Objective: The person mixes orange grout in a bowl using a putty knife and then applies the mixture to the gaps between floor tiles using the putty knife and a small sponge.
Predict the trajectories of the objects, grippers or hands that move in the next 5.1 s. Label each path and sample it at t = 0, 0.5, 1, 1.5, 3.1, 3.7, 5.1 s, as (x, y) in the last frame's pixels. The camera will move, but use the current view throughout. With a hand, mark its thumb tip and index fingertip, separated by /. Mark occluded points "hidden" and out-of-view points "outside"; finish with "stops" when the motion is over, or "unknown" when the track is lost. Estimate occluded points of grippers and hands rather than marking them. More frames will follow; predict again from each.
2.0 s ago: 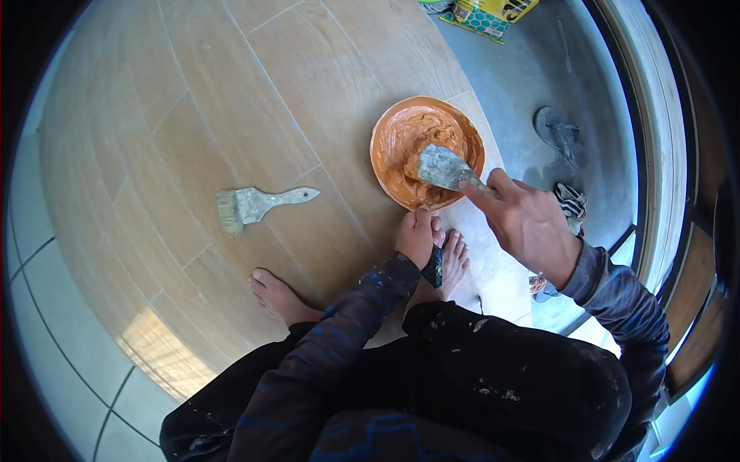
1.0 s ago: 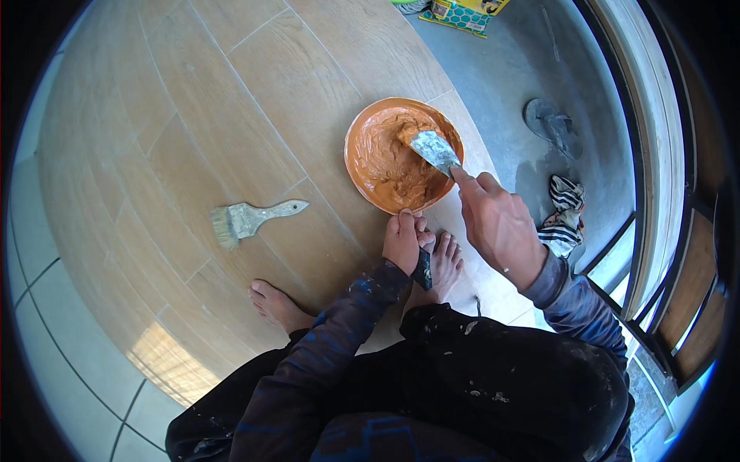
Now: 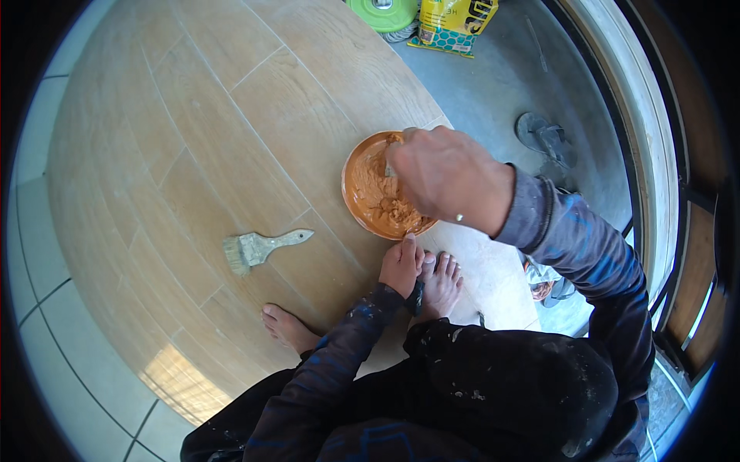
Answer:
putty knife with green handle: (392, 162) (327, 141) stops
yellow grout powder bag: (453, 24) (453, 24) (458, 28) (478, 46) (373, 290) (397, 290) (404, 284)
left hand: (404, 234)/(415, 250) (344, 178)/(339, 181) (332, 188)/(325, 187) (325, 175)/(322, 172) (325, 259)/(330, 259) (360, 254)/(364, 255) (367, 260)/(376, 261)
right hand: (410, 176)/(416, 173) (405, 62)/(412, 55) (454, 49)/(460, 38) (481, 72)/(484, 58) (391, 261)/(380, 271) (423, 257)/(407, 274) (415, 247)/(401, 259)

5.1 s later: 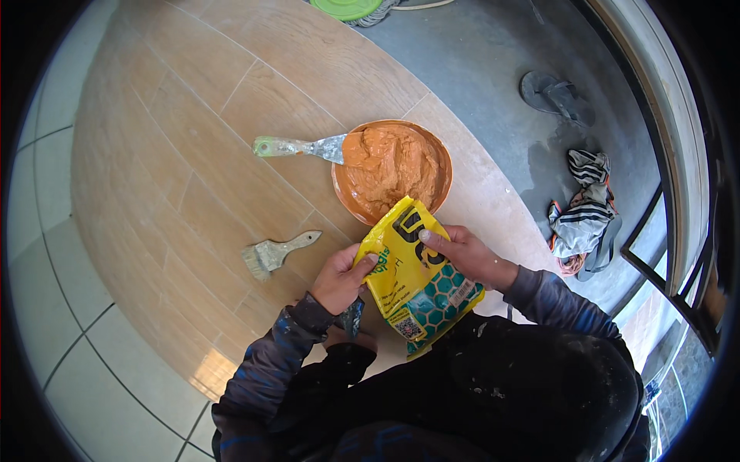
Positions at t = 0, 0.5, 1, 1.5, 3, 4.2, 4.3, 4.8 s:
orange bowl of grout: (391, 171) (391, 171) (391, 171) (391, 171) (391, 171) (394, 189) (394, 190) (387, 179)
putty knife with green handle: (304, 148) (304, 148) (304, 148) (304, 148) (304, 148) (304, 148) (290, 157) (413, 155)
yellow grout powder bag: (416, 275) (399, 254) (385, 270) (401, 274) outside outside stops
left hand: (375, 255)/(386, 255) (351, 240)/(361, 238) (338, 257)/(348, 256) (355, 264)/(367, 264) (370, 263)/(373, 254) (381, 216)/(362, 199) (380, 213)/(363, 195) (371, 204)/(350, 179)
right hand: (422, 236)/(412, 250) (394, 211)/(390, 226) (380, 227)/(381, 243) (398, 234)/(393, 249) outside (307, 168)/(263, 138) (306, 172)/(265, 150) (452, 182)/(438, 165)

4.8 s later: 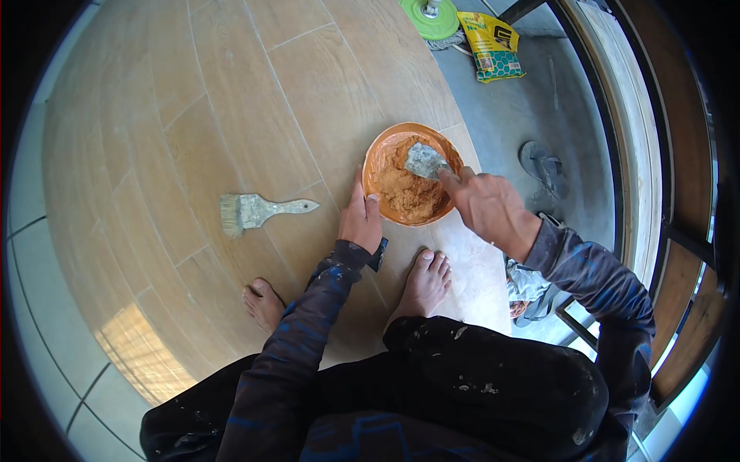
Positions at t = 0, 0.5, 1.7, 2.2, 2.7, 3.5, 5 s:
orange bowl of grout: (413, 174) (416, 177) (418, 187) (420, 175) (422, 177) (429, 181) (435, 184)
putty knife with green handle: (432, 166) (460, 169) (457, 240) (430, 196) (448, 186) (426, 184) (444, 247)
left hand: (372, 196)/(359, 167) (370, 201)/(359, 168) (371, 201)/(369, 182) (372, 200)/(368, 184) (370, 202)/(366, 183) (380, 201)/(375, 179) (375, 203)/(378, 182)
right hand: (463, 198)/(454, 181) (484, 183)/(480, 175) (467, 233)/(460, 247) (452, 243)/(439, 205) (477, 227)/(457, 194) (447, 226)/(439, 192) (452, 250)/(439, 251)

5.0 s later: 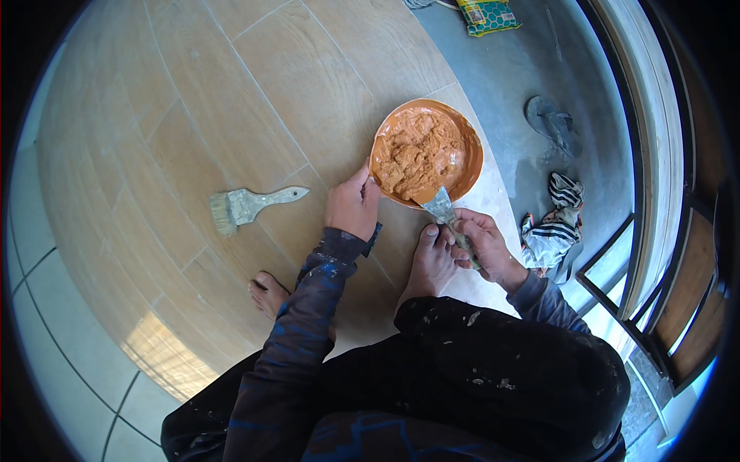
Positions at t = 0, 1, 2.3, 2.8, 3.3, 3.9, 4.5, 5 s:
orange bowl of grout: (427, 154) (424, 153) (420, 153) (424, 154) (423, 155) (424, 158) (433, 172) (445, 188)
putty knife with green handle: (449, 219) (428, 148) (432, 173) (457, 174) (434, 175) (446, 181) (444, 194) (494, 173)
left hand: (368, 180)/(369, 157) (371, 176)/(373, 168) (368, 179)/(370, 164) (369, 180)/(374, 168) (368, 178)/(373, 168) (371, 178)/(371, 163) (382, 184)/(380, 159) (390, 194)/(392, 168)
right hand: (457, 223)/(443, 224) (461, 195)/(442, 158) (463, 218)/(448, 185) (494, 206)/(466, 179) (466, 215)/(443, 180) (478, 221)/(457, 187) (479, 228)/(462, 196) (505, 171)/(511, 183)

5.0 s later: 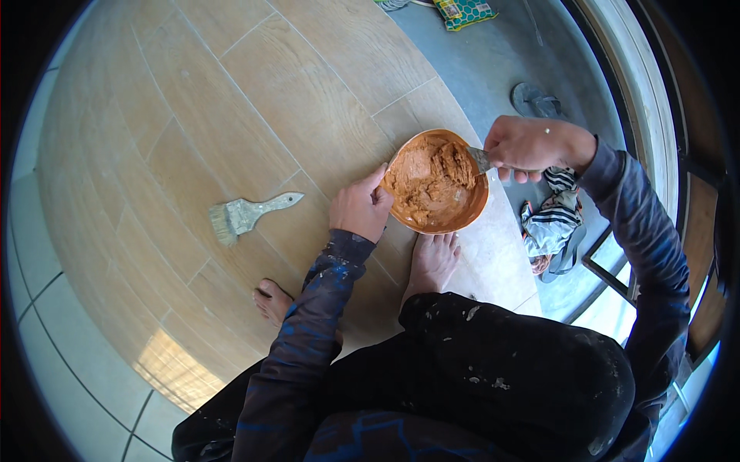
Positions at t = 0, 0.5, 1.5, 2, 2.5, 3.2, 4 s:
orange bowl of grout: (436, 181) (421, 169) (430, 173) (435, 173) (429, 177) stops
putty knife with green handle: (481, 159) (410, 169) (420, 198) (468, 185) (448, 221) (492, 196) (460, 233)
right hand: (491, 156)/(499, 168) (441, 199)/(441, 191) (450, 247)/(430, 210) (501, 218)/(478, 194) (485, 258)/(461, 233) (513, 200)/(509, 212) (475, 238)/(458, 245)

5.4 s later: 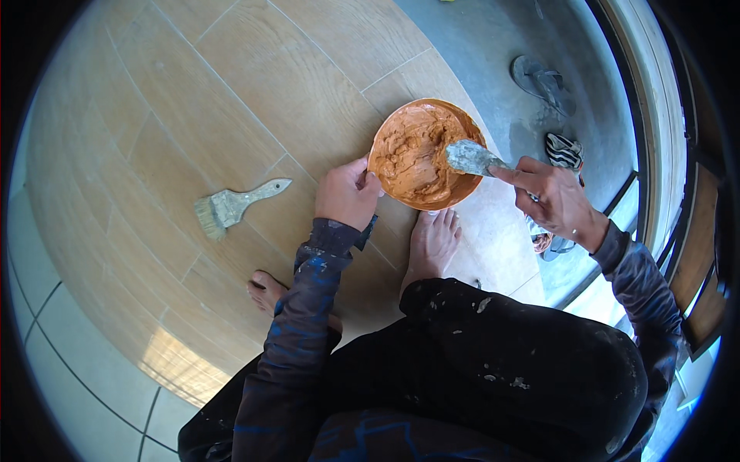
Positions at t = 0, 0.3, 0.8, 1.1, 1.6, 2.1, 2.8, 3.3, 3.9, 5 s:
putty knife with green handle: (479, 162) (476, 172) (433, 164) (458, 160) (457, 162) (442, 170) (429, 156) (462, 137) (457, 181) (500, 202)
left hand: (368, 174)/(374, 160) (369, 174)/(376, 161) (370, 174)/(377, 162) (370, 174)/(376, 162) (375, 180)/(372, 168) (376, 184)/(370, 172) (384, 187)/(378, 172) (374, 177)/(372, 165) (375, 181)/(372, 172) (365, 145)/(364, 151)
right hand: (519, 197)/(495, 175) (511, 182)/(488, 172) (476, 199)/(448, 173) (496, 201)/(474, 166) (490, 208)/(473, 173) (470, 210)/(459, 179) (450, 197)/(439, 167) (497, 155)/(482, 138) (489, 216)/(492, 217) (527, 228)/(505, 206)

